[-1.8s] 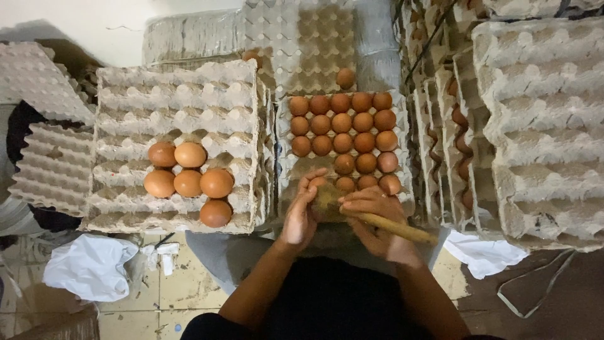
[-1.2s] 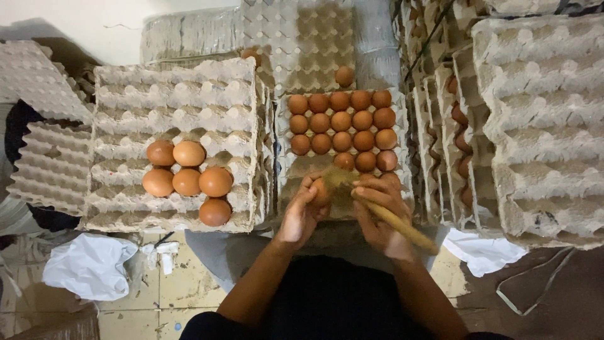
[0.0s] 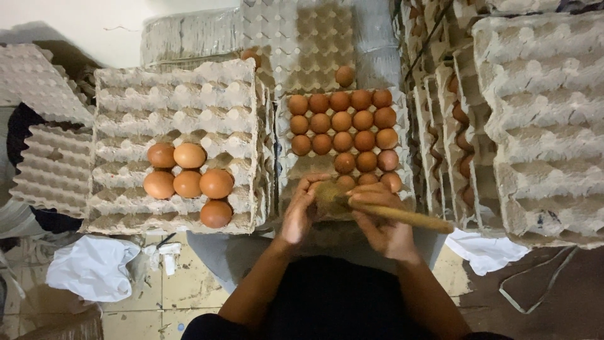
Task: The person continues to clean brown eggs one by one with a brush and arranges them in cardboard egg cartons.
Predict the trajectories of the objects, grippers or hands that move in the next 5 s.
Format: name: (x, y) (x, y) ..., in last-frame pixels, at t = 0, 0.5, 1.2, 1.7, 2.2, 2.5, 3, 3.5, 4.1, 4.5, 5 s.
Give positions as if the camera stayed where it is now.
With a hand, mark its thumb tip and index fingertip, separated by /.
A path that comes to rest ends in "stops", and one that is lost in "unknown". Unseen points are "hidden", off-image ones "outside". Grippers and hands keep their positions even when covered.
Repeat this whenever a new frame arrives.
wooden-handled brush: (383, 211) (379, 218) (384, 218) (375, 219) (390, 210) (398, 198) (392, 204) (393, 204) (396, 205) (415, 207) (418, 210)
brown egg: (320, 192) (320, 193) (326, 190) (325, 181) (323, 182) (321, 199) (199, 156) (214, 159) (214, 160) (216, 155) (216, 155)
left hand: (313, 192)/(329, 176) (310, 191)/(325, 179) (313, 184)/(333, 174) (309, 173)/(329, 164) (319, 189)/(328, 168) (326, 220)/(319, 180) (212, 166)/(194, 137) (227, 174)/(211, 152) (226, 170)/(215, 151) (312, 229)/(317, 205) (344, 200)/(344, 183)
right hand: (350, 210)/(353, 197) (351, 215)/(352, 202) (352, 212)/(353, 201) (342, 216)/(341, 205) (358, 208)/(363, 194) (371, 195)/(376, 183) (362, 201)/(366, 189) (364, 203)/(368, 190) (366, 202)/(369, 191) (388, 198)/(402, 187) (389, 199)/(402, 190)

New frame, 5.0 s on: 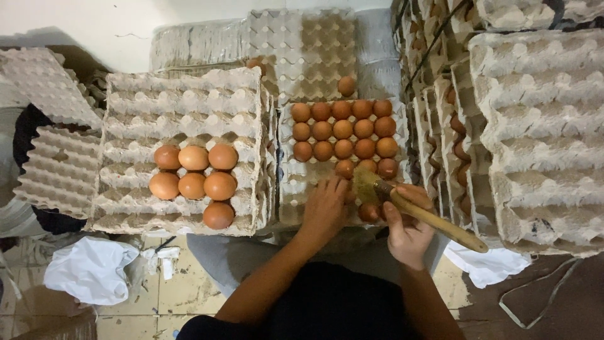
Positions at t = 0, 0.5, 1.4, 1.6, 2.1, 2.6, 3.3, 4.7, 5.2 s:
wooden-handled brush: (418, 212) (409, 204) (400, 196) (395, 196) (399, 196) (395, 205) (381, 206) (379, 207) (388, 203)
brown egg: (346, 190) (333, 185) (330, 190) (333, 190) (331, 190) (334, 183) (327, 176) (324, 173) (327, 181)
left hand: (345, 203)/(346, 186) (341, 196)/(330, 172) (334, 202)/(335, 178) (331, 201)/(336, 173) (323, 186)/(336, 178) (326, 174)/(340, 163) (320, 177)/(331, 167) (314, 168)/(324, 158) (315, 175)/(332, 163)
right hand: (390, 200)/(402, 192) (385, 198)/(393, 189) (375, 198)/(375, 186) (368, 199)/(370, 188) (374, 194)/(376, 181) (365, 199)/(369, 187) (355, 203)/(360, 190) (356, 198)/(361, 185) (361, 196)/(362, 185)

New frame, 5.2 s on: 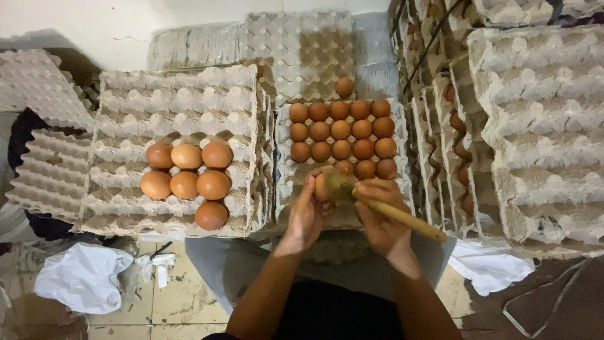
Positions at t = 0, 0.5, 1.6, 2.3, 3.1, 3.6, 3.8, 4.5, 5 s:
wooden-handled brush: (384, 208) (366, 227) (383, 204) (404, 205) (393, 205) (388, 204) (390, 206) (399, 206) (431, 216)
brown egg: (325, 186) (327, 191) (327, 196) (321, 188) (168, 246) (146, 223) stops
left hand: (312, 180)/(329, 169) (314, 184)/(331, 178) (330, 208)/(325, 183) (322, 196)/(317, 177) (183, 262)/(143, 244) (160, 227)/(132, 220) (158, 227)/(134, 218) (140, 249)/(82, 239) (370, 239)/(371, 214)
right hand: (357, 201)/(359, 190) (340, 223)/(340, 212) (359, 204)/(360, 193) (371, 206)/(377, 194) (370, 206)/(373, 193) (366, 207)/(368, 193) (368, 206)/(370, 192) (375, 207)/(378, 194) (407, 205)/(424, 198)

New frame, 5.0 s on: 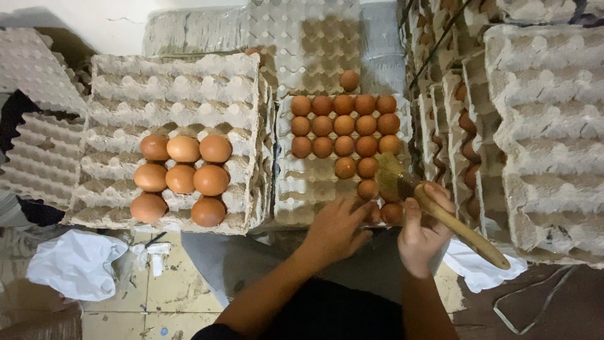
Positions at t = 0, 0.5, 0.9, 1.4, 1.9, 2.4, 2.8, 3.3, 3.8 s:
wooden-handled brush: (435, 208) (442, 209) (429, 209) (425, 205) (414, 210) (409, 206) (391, 222) (383, 217) (384, 224)
brown egg: (370, 212) (366, 207) (325, 178) (331, 185) (333, 185) (333, 193) stops
left hand: (371, 230)/(373, 204) (374, 216)/(367, 191) (323, 179)/(321, 163) (345, 200)/(329, 173) (336, 196)/(337, 173) (339, 204)/(338, 174) (322, 187)/(336, 171) stops
right hand: (411, 196)/(429, 189) (418, 200)/(435, 192) (401, 197)/(416, 191) (399, 194)/(413, 189) (381, 206)/(387, 196) (378, 203)/(380, 191) (366, 213)/(371, 203) (357, 207)/(367, 196) (348, 206)/(355, 190)

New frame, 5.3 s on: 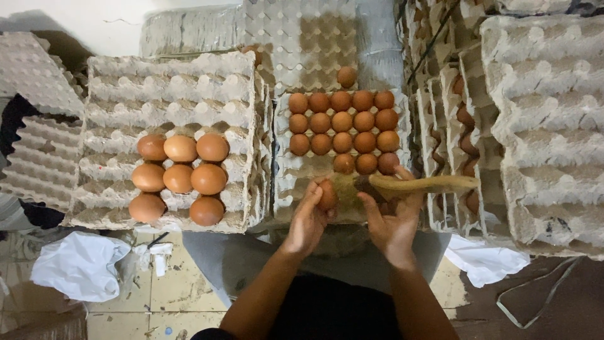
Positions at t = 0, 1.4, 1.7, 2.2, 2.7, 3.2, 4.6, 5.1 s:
wooden-handled brush: (403, 186) (384, 211) (404, 200) (396, 201) (403, 190) (402, 211) (404, 200) (403, 200)
brown egg: (326, 195) (332, 189) (331, 194) (332, 190) (330, 192) (326, 187) (169, 215) (172, 214)
left hand: (319, 188)/(330, 179) (319, 186)/(337, 181) (325, 191)/(340, 181) (339, 204)/(334, 176) (336, 204)/(332, 177) (320, 196)/(324, 172) (176, 222)/(154, 212) (176, 223)/(158, 207)
right hand: (363, 197)/(396, 170) (343, 217)/(358, 207) (365, 199)/(381, 190) (354, 207)/(375, 190) (364, 193)/(380, 183) (355, 213)/(373, 198) (364, 210)/(379, 195) (362, 212)/(374, 196)

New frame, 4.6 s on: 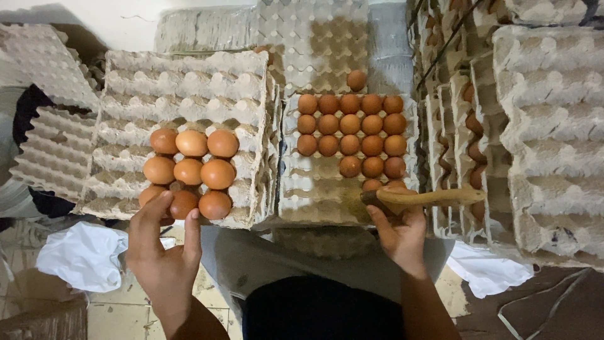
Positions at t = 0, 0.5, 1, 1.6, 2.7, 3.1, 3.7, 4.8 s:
wooden-handled brush: (413, 198) (412, 199) (426, 204) (437, 217) (429, 212) (432, 211) (429, 213) (431, 219)
brown egg: (350, 166) (350, 166) (350, 166) (354, 163) (327, 189) (334, 188) (330, 197) (339, 191)
left hand: (190, 209)/(169, 198) (189, 211)/(174, 193) (179, 227)/(150, 222) (358, 176)/(354, 150) (327, 179)/(341, 180) (337, 193)/(345, 175) (334, 189)/(347, 193) (346, 202)/(344, 173)
right hand: (372, 208)/(388, 193) (370, 209)/(383, 194) (382, 206)/(402, 193) (398, 205)/(415, 200) (394, 204)/(410, 198) (393, 201)/(408, 196) (390, 202)/(405, 198) (384, 212)/(403, 203)

